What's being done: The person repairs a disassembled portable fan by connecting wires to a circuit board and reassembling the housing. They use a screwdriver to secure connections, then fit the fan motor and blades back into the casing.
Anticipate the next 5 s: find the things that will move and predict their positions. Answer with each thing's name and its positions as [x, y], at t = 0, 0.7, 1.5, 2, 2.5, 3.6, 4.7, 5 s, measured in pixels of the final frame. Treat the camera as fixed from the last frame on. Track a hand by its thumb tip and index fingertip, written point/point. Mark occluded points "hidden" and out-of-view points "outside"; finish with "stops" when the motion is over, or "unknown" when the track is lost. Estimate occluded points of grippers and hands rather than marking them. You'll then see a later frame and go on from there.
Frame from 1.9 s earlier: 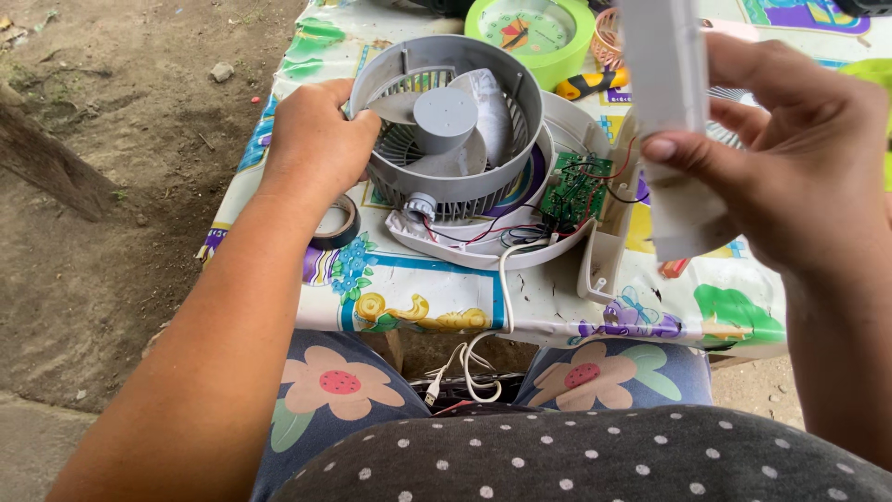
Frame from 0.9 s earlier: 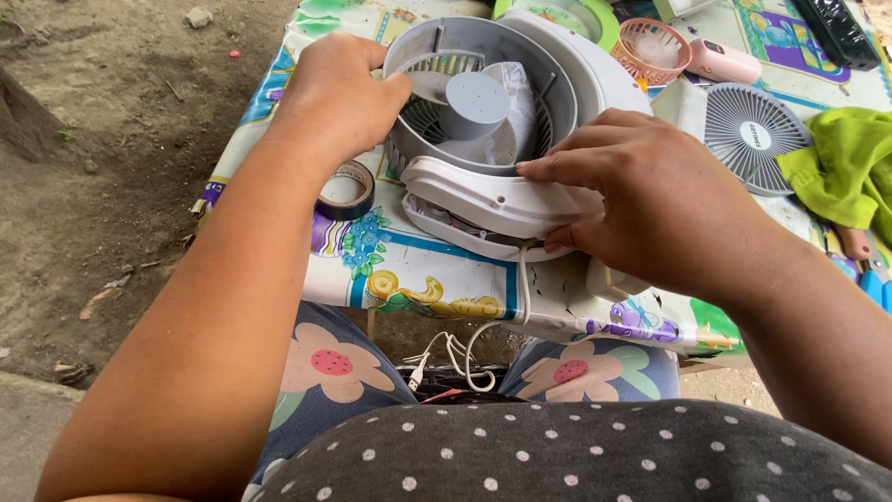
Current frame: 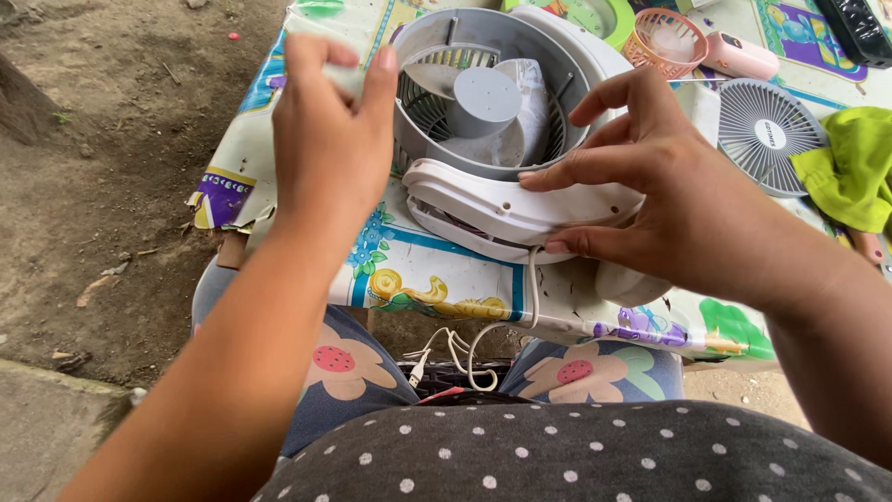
grey and white portable fan: [495, 125] [518, 142] [604, 50] [664, 83] [712, 100] [708, 124] [712, 118] [706, 102]
white U-shaped housing cover: [592, 146] [609, 156] [590, 154] [606, 188] [611, 202] [469, 142] [623, 222] [621, 204]
left hand: [392, 64]/[350, 70] [459, 158]/[446, 197] [495, 63]/outside [518, 147]/outside [531, 221]/[545, 19] [529, 231]/[518, 56] [418, 39]/[478, 51] [404, 9]/[469, 39]
right hand: [556, 255]/[527, 189] [560, 73]/[557, 89] [704, 51]/outside [692, 151]/[733, 74] [705, 178]/[745, 136] [734, 167]/[764, 135] [758, 160]/[790, 122] [737, 173]/[792, 104]

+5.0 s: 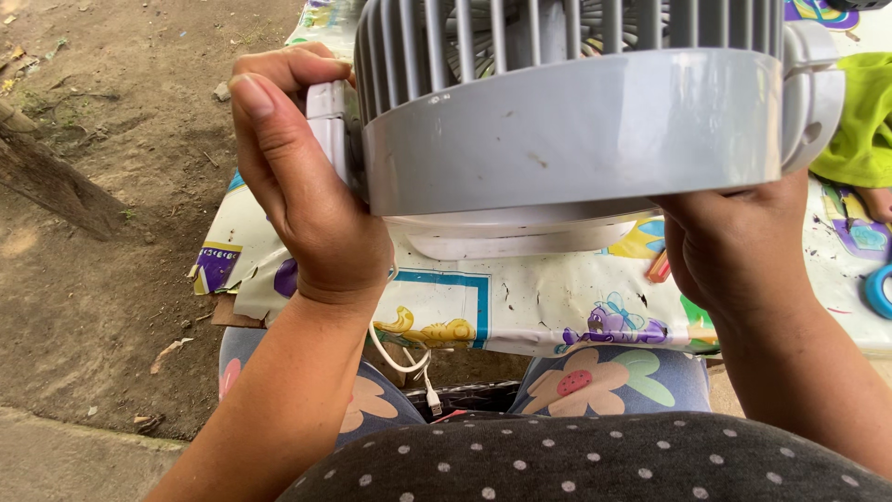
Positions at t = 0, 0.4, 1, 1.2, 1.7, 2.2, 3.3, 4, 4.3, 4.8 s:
grey and white portable fan: [564, 119] [553, 106] [553, 105] [550, 106] [545, 93] [552, 98] [545, 87] [548, 87] stops
white U-shaped housing cover: [523, 223] [518, 212] [524, 219] [520, 224] [521, 214] [532, 215] [528, 209] [529, 206] [535, 208] [529, 214]
left hand: [242, 101]/[336, 102] [277, 49]/[361, 75] [319, 7]/[384, 44] outside/[387, 29] outside/[396, 8] outside/[400, 13] outside outside/[436, 2] outside outside/[403, 27]
right hand: [653, 170]/[700, 90] [672, 148]/outside [668, 14]/outside outside outside [724, 98]/outside [692, 109]/outside [750, 46]/outside [766, 45]/outside outside

